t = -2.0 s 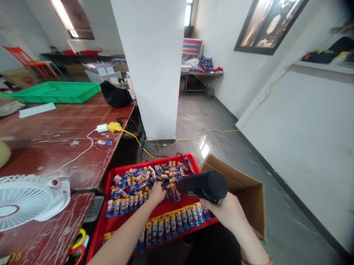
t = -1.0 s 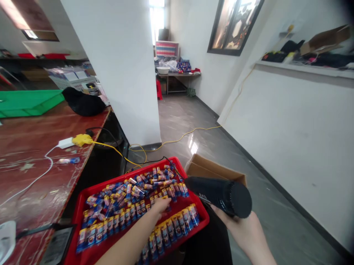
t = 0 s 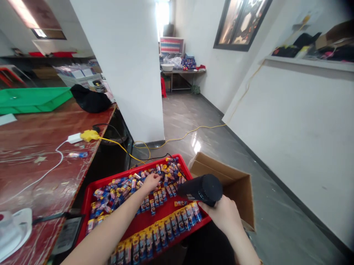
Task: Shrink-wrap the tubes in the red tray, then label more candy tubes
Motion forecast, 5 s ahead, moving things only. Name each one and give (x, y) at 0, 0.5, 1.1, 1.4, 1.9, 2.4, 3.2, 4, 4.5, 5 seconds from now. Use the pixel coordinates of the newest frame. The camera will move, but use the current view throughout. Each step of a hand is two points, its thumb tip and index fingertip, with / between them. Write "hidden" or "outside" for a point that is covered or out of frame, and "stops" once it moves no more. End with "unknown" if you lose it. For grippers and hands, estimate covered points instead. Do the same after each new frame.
black heat gun: (202, 189) (239, 185) (228, 191) (210, 185) (180, 189) (153, 203) (152, 207) (151, 204) (169, 200) (171, 199)
left hand: (162, 176)/(161, 176) (183, 188)/(183, 185) (182, 177)/(180, 174) (150, 179)/(150, 180) (94, 245)/outside outside (108, 222)/(101, 222) (110, 203)/(107, 201) (121, 209)/(117, 207) (121, 229)/(120, 220)
right hand: (205, 200)/(206, 200) (229, 193)/(236, 198) (229, 203)/(234, 210) (212, 197)/(213, 197) (184, 202)/(186, 197) (154, 217)/(158, 213) (153, 218)/(160, 227) (150, 216)/(157, 222) (169, 211)/(175, 216) (170, 210)/(176, 210)

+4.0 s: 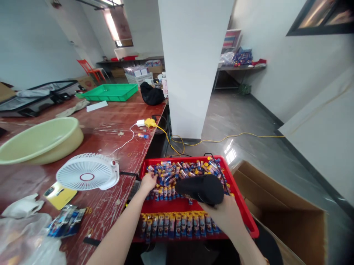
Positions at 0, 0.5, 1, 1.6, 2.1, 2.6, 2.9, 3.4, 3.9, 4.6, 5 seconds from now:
black heat gun: (202, 189) (220, 192) (222, 192) (234, 183) (202, 185) (176, 180) (167, 181) (206, 178) (194, 181) (173, 182) (184, 184)
left hand: (159, 176)/(156, 174) (166, 184)/(163, 181) (164, 200)/(163, 193) (180, 182)/(180, 174) (161, 192)/(158, 187) (178, 208)/(177, 201) (154, 220)/(159, 219) (181, 191)/(180, 194) (157, 181)/(155, 181) (135, 176)/(133, 178) (143, 176)/(143, 181)
right hand: (202, 199)/(207, 206) (220, 201)/(226, 209) (222, 201)/(227, 204) (230, 192)/(235, 197) (203, 195)/(208, 202) (180, 192)/(183, 190) (170, 192)/(173, 190) (206, 189)/(212, 192) (195, 193)/(199, 191) (172, 195)/(178, 191) (185, 196)/(189, 191)

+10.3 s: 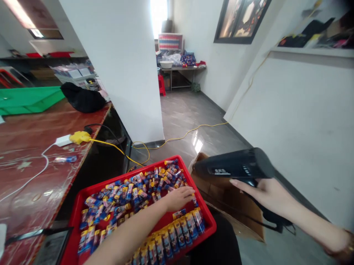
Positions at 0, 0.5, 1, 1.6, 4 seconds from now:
black heat gun: (239, 168) (220, 176) (207, 172) (198, 190) hidden
left hand: (186, 205)/(192, 201) (151, 213)/(162, 202) (100, 238)/(100, 232) outside outside/(196, 234)
right hand: (233, 182)/(235, 185) (220, 190)/(217, 183) (202, 189)/(200, 181) (199, 215)/(203, 200) unknown

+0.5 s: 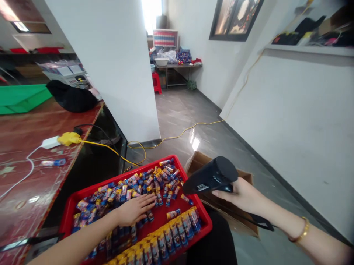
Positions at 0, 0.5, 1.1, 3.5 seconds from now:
black heat gun: (215, 177) (202, 173) (192, 193) hidden
left hand: (146, 216)/(158, 204) (90, 246)/(91, 240) outside outside/(192, 235)
right hand: (215, 191)/(212, 183) (196, 191)/(194, 182) (193, 219)/(197, 202) unknown

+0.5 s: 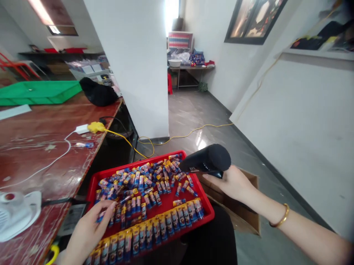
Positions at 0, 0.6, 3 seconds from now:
black heat gun: (209, 161) (200, 175) hidden
left hand: (115, 209)/(114, 206) outside (197, 244)/(196, 217)
right hand: (203, 175)/(202, 169) (200, 194)/(204, 183) unknown

